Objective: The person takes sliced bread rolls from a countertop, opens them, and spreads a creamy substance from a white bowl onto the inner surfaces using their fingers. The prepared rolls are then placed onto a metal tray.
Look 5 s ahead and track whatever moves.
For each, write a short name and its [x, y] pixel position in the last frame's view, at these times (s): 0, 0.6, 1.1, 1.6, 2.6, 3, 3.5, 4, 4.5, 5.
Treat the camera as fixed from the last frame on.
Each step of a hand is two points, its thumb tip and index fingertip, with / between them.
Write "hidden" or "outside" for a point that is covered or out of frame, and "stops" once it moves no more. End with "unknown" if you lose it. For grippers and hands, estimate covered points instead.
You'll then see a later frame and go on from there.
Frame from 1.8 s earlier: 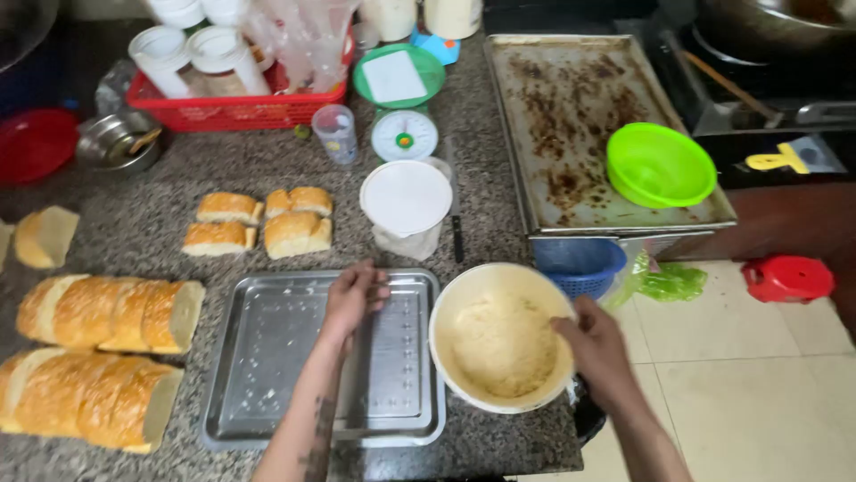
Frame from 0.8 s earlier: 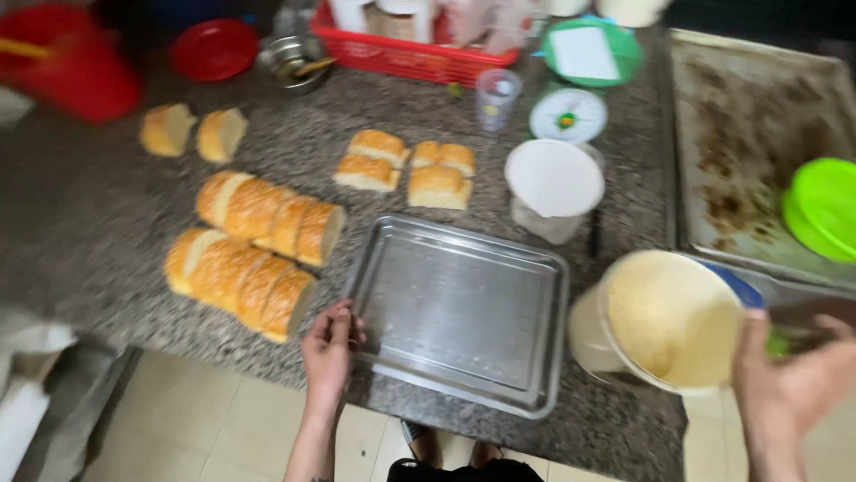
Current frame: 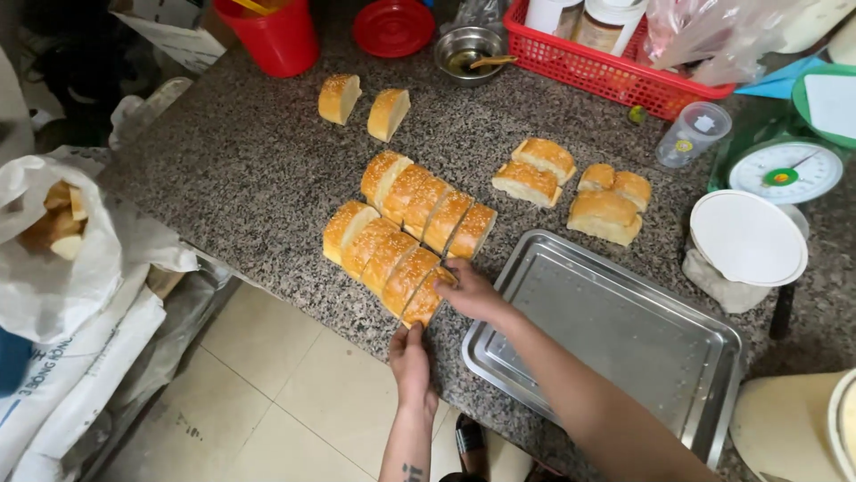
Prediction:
sesame bread slice: [428, 297] [543, 313] [795, 375] outside outside outside outside outside outside outside
left hand: [416, 325]/[415, 326] [528, 332]/[485, 289] [816, 421]/[735, 308] outside [845, 480]/outside outside outside outside outside outside
right hand: [433, 284]/[444, 263] [579, 332]/[589, 284] [798, 435]/[810, 349] outside outside outside outside outside outside outside

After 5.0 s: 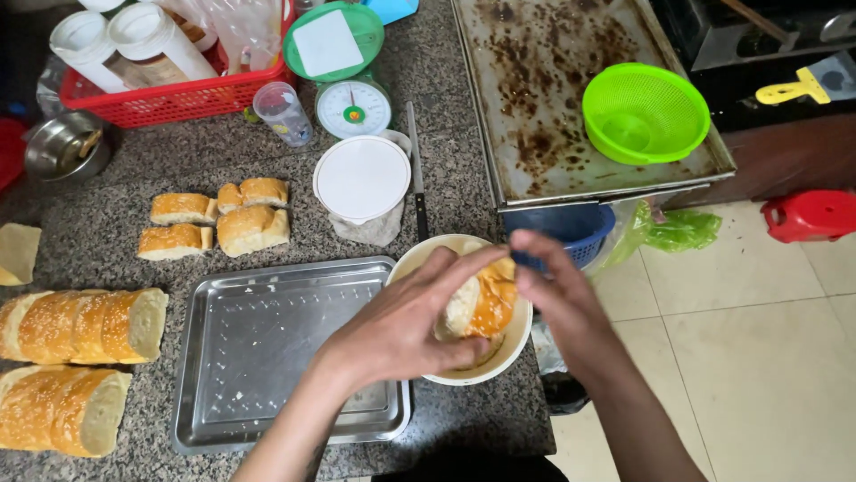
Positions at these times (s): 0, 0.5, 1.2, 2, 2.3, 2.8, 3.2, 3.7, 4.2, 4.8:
sesame bread slice: [483, 297] [475, 311] [420, 294] [421, 304] [419, 307] [428, 311] [424, 318] [336, 324] [205, 328] [225, 300]
left hand: [489, 355]/[509, 250] [470, 344]/[481, 298] [407, 327]/[405, 235] [402, 336]/[406, 244] [404, 340]/[408, 247] [412, 342]/[421, 249] [411, 349]/[418, 256] [341, 354]/[334, 267] [208, 346]/[199, 292] [223, 320]/[215, 304]
right hand: [520, 278]/[514, 241] [584, 249]/[567, 237] [500, 295]/[496, 265] [477, 315]/[470, 295] [490, 298]/[485, 291] [468, 308]/[464, 294] [489, 286]/[484, 284] [353, 372]/[331, 331] [256, 341]/[251, 305] [260, 304]/[282, 293]

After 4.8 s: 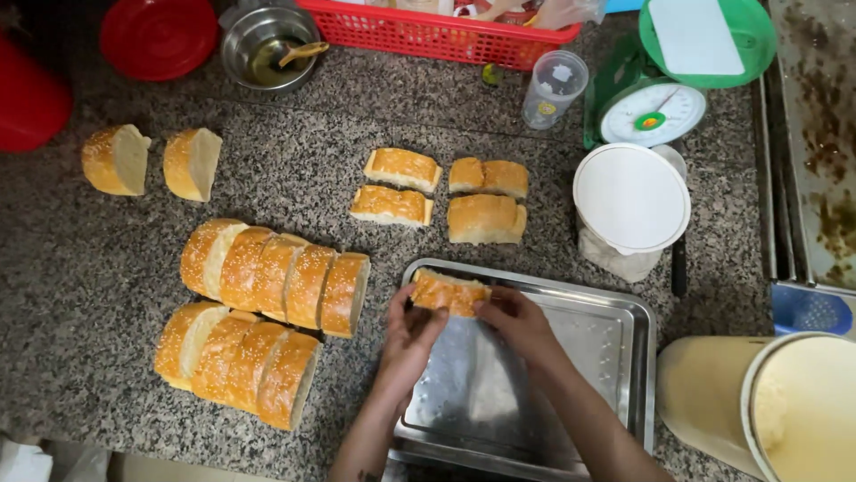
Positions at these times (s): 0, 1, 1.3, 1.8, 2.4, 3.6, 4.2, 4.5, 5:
sesame bread slice: [345, 295] [345, 295] [344, 292] [428, 330] outside outside outside outside outside
left hand: [443, 315]/[417, 286] [341, 346]/[341, 338] [347, 326]/[347, 327] [382, 353]/[345, 317] outside/[846, 331] [854, 463]/outside [817, 465]/[831, 345] outside/[813, 336] outside
right hand: [476, 305]/[482, 292] [361, 252]/[368, 221] [348, 268]/[351, 234] [488, 340]/[483, 265] outside outside outside outside outside

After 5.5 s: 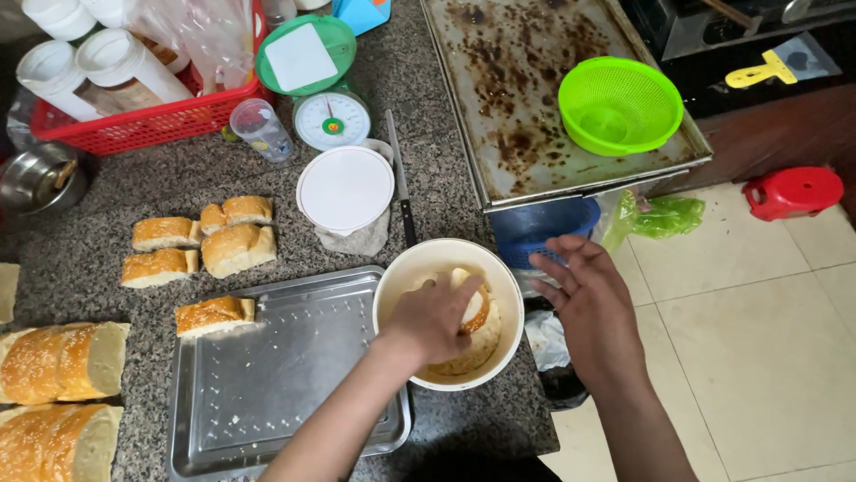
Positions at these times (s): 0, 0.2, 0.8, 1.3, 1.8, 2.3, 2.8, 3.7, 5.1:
sesame bread slice: [469, 301] [469, 307] [468, 302] [419, 311] [422, 310] [416, 306] [401, 332] [295, 350] [266, 340]
left hand: [468, 348]/[482, 286] [470, 347]/[476, 295] [461, 345]/[480, 283] [397, 337]/[407, 248] [405, 334]/[409, 248] [399, 332]/[402, 246] [389, 358]/[398, 268] [287, 379]/[293, 289] [258, 361]/[240, 305]
right hand: [575, 260]/[565, 243] [588, 259]/[574, 247] [562, 259]/[551, 255] [462, 314]/[454, 285] [471, 328]/[458, 308] [474, 352]/[469, 347] [443, 308]/[443, 328] [337, 336]/[340, 333] [391, 317]/[394, 296]

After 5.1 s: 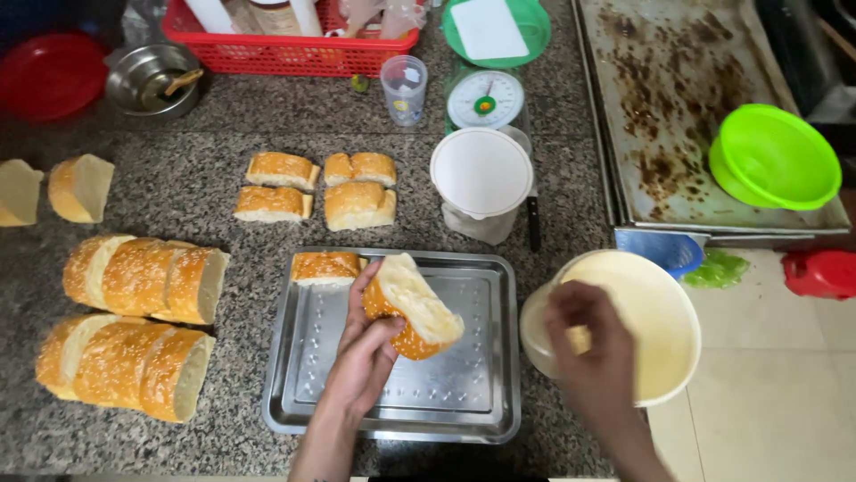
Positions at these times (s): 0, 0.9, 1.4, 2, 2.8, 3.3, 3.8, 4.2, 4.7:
sesame bread slice: [412, 308] [406, 273] stops
sesame bread slice: [177, 376] [177, 376] [177, 376] [177, 376] [182, 380] [416, 317] [643, 309] [604, 325] [624, 305]
left hand: [403, 327]/[377, 265] [402, 297]/[374, 272] [400, 298]/[370, 268] [172, 420]/[180, 417] [185, 377]/[141, 411] [396, 349]/[366, 267] [629, 360]/[669, 282] [588, 347]/[605, 309] [627, 348]/[629, 275]
right hand: [549, 314]/[558, 295] [437, 267]/[451, 260] [433, 266]/[445, 258] [391, 262]/[394, 245] [347, 310]/[344, 289] [451, 367]/[475, 275] [769, 324]/[769, 303] [744, 323]/[733, 305] [745, 317]/[735, 301]

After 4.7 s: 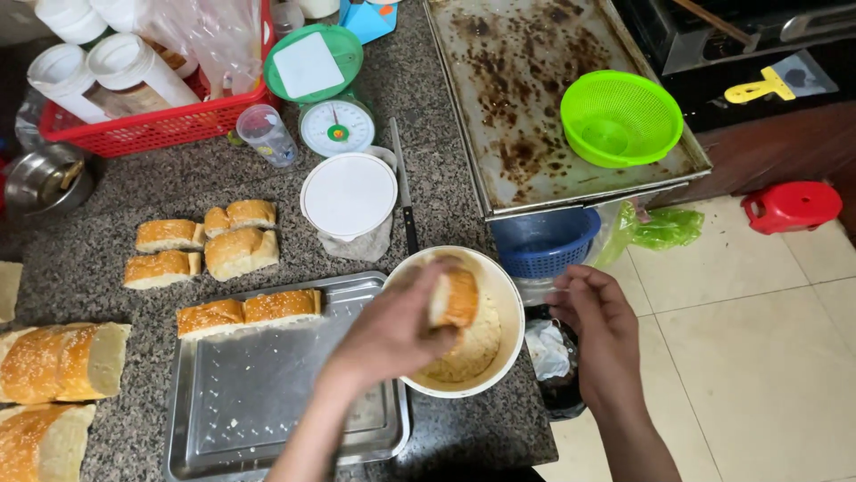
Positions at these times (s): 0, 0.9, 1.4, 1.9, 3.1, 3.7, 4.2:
sesame bread slice: [453, 300] [408, 320] [402, 324] [398, 319] [473, 308] [473, 301] [476, 319]
left hand: [459, 342]/[461, 268] [382, 354]/[395, 260] [376, 359]/[388, 266] [372, 354]/[381, 259] [477, 391]/[447, 235] [472, 348]/[487, 281] [469, 348]/[471, 306]
right hand: [578, 285]/[570, 271] [495, 304]/[487, 305] [478, 311]/[472, 309] [477, 320]/[474, 328] [490, 314]/[493, 255] [593, 251]/[588, 235] [586, 267]/[575, 253]

